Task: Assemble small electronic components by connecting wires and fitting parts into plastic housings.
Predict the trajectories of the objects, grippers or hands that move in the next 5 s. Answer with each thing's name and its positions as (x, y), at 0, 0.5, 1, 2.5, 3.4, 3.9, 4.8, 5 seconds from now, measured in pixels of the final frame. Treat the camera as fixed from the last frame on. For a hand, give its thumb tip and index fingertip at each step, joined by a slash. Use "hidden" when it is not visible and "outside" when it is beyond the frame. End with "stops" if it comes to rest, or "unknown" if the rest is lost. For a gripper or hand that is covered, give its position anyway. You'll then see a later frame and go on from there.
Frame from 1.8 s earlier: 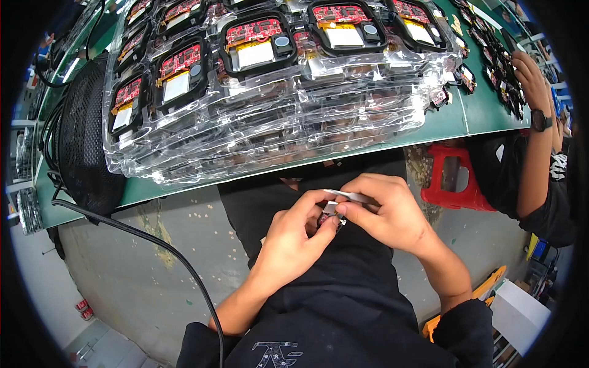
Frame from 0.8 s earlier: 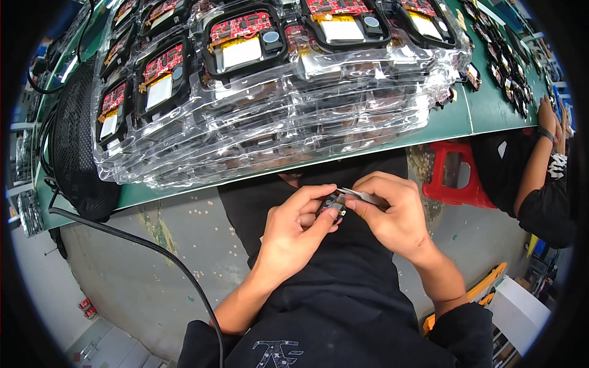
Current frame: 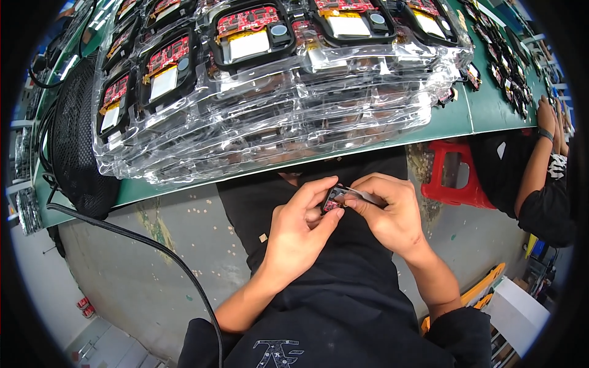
metal tweezers: (366, 196) (367, 191) (444, 218) (475, 40) (372, 237) (348, 252) (355, 202) (353, 209)
black watch housing with red circuit board: (334, 199) (348, 202) (412, 222) hidden hidden hidden hidden hidden
black watch housing with red circuit board: hidden hidden hidden hidden (351, 214) (339, 188) (335, 204) (334, 206)
left hand: (337, 212)/(332, 180) (337, 213)/(343, 190) (381, 258)/(382, 205) (359, 232)/(362, 201) (338, 226)/(354, 182) (338, 191)/(344, 161) (339, 218)/(349, 182) (338, 219)/(347, 185)
right hand: (351, 202)/(350, 196) (350, 201)/(353, 189) (426, 208)/(437, 191) (468, 46)/(474, 48) (355, 245)/(365, 223) (359, 238)/(341, 227) (379, 215)/(372, 198) (380, 218)/(372, 203)

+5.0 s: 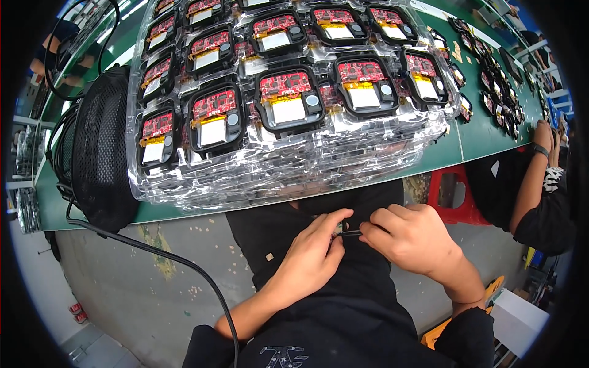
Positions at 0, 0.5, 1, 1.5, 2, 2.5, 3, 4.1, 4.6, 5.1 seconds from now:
metal tweezers: (354, 233) (355, 231) (353, 228) (352, 229) (351, 224) (349, 227) (372, 198) (376, 227) (369, 230) (368, 228)
black watch housing with red circuit board: (338, 230) (339, 233) (336, 232) (335, 231) (332, 228) (332, 229) (323, 223) (332, 221) stops
left hand: (341, 241)/(349, 211) (342, 243)/(351, 214) (339, 241)/(347, 213) (340, 240)/(348, 211) (338, 237)/(344, 208) (337, 239)/(344, 209) (329, 232)/(335, 202) (331, 223)/(332, 206) stops
right hand: (379, 240)/(372, 227) (378, 237)/(378, 230) (375, 235)/(377, 230) (373, 235)/(375, 230) (373, 232)/(372, 226) (366, 233)/(368, 228) (371, 207)/(374, 199) (348, 222)/(349, 213) (353, 223)/(345, 213) (345, 224)/(341, 218)

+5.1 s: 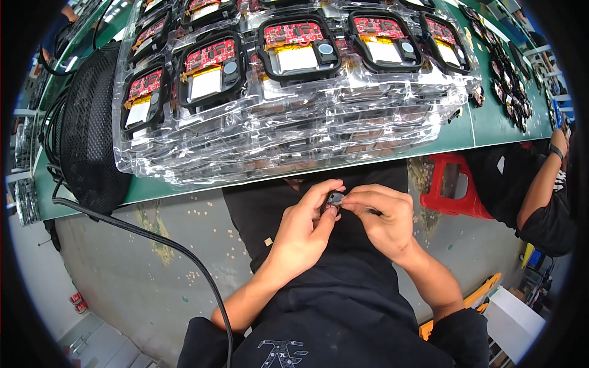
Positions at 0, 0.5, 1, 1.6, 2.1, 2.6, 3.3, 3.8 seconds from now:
metal tweezers: (374, 213) (374, 211) (366, 199) (485, 192) hidden hidden (376, 239) (356, 261)
black watch housing with red circuit board: (333, 201) (335, 202) (341, 202) (465, 172) (475, 14) stops
black watch housing with red circuit board: hidden hidden hidden hidden hidden (496, 46) (352, 214) (350, 197)
left hand: (332, 210)/(339, 183) (334, 211)/(341, 184) (336, 213)/(330, 169) (369, 239)/(346, 171) (357, 245)/(346, 197) (356, 250)/(356, 211) (344, 212)/(353, 197) (350, 197)/(355, 176)
right hand: (350, 207)/(345, 200) (353, 207)/(347, 198) (347, 202)/(347, 189) (455, 176)/(466, 165) (467, 22)/(470, 21) (490, 47)/(500, 45) (365, 230)/(368, 208) (358, 238)/(349, 224)

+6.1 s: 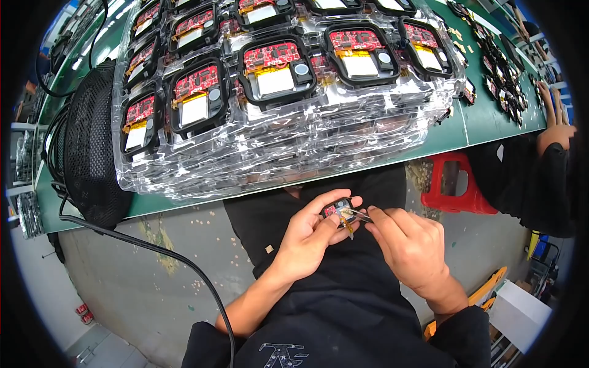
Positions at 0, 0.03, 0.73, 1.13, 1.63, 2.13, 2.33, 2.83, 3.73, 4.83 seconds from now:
metal tweezers: (363, 216) (363, 216) (365, 210) (360, 214) (358, 210) (356, 211) (358, 212) (355, 218) hidden (364, 201)
black watch housing with red circuit board: (338, 212) (338, 212) (342, 213) (339, 212) (337, 214) (337, 216) (336, 217) (337, 220) (323, 208) (322, 208)
left hand: (336, 214)/(346, 191) (336, 214)/(346, 192) (337, 217)/(348, 192) (335, 218)/(345, 193) (332, 219)/(343, 195) (331, 221)/(343, 199) (331, 222)/(343, 199) (332, 224)/(345, 204) (318, 213)/(329, 189) (325, 208)/(327, 189)
right hand: (370, 227)/(374, 209) (370, 227)/(374, 209) (374, 223)/(379, 204) (370, 223)/(375, 211) (369, 215)/(379, 208) (370, 217)/(378, 209) (370, 216)/(377, 206) (365, 225)/(376, 215) (392, 177)/(385, 164) (342, 207)/(341, 197)

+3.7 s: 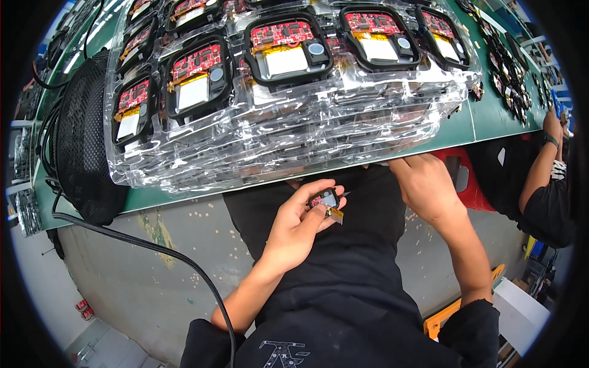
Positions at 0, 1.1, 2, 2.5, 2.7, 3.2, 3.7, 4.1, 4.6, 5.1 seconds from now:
metal tweezers: hidden (367, 195) (366, 198) (374, 203) (368, 198) (374, 194) (419, 206) (442, 10) (477, 47) (514, 108)
black watch housing with red circuit board: (325, 201) (325, 201) (329, 198) (338, 198) (338, 197) (346, 198) (401, 206) (448, 22) (480, 4) (480, 4)
left hand: (320, 206)/(332, 182) (327, 202)/(329, 181) (329, 204)/(331, 178) (333, 205)/(339, 180) (336, 204)/(340, 178) (341, 206)/(335, 167) (383, 222)/(364, 168) (382, 236)/(371, 187) (352, 235)/(345, 195) (352, 219)/(355, 196)
right hand: (396, 171)/(390, 157) (345, 201)/(344, 190) (341, 194)/(342, 192) (352, 195)/(355, 192) (348, 195)/(349, 193) (346, 199)/(353, 189) (405, 201)/(412, 192) (442, 20)/(443, 16) (472, 28)/(472, 26) (484, 168)/(514, 104)

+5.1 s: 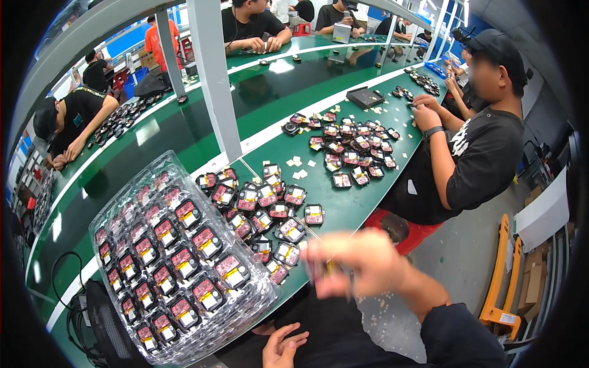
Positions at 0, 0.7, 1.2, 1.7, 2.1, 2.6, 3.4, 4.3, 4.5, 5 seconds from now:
metal tweezers: (318, 241) hidden hidden hidden hidden hidden hidden hidden (296, 313) (298, 320)
black watch housing with red circuit board: (324, 270) (291, 342) (281, 331) (273, 330) (277, 330) (279, 331) (276, 331) (275, 327) (279, 323) (269, 330)
left hand: (294, 340)/(293, 325) (275, 346)/(286, 326) (273, 334)/(284, 318) (266, 335)/(276, 318) (270, 333)/(279, 317) (272, 334)/(280, 318) (266, 332)/(275, 316) (261, 329)/(270, 318) (265, 324)/(270, 310) (281, 329)/(274, 317)
right hand: (316, 293)/(305, 250) (299, 352)/(288, 330) (286, 342)/(283, 336) (280, 340)/(276, 332) (284, 335)/(285, 328) (281, 339)/(282, 326) (289, 336)/(283, 326) (290, 327)/(279, 315) (304, 321)/(288, 308) (302, 322)/(295, 315)

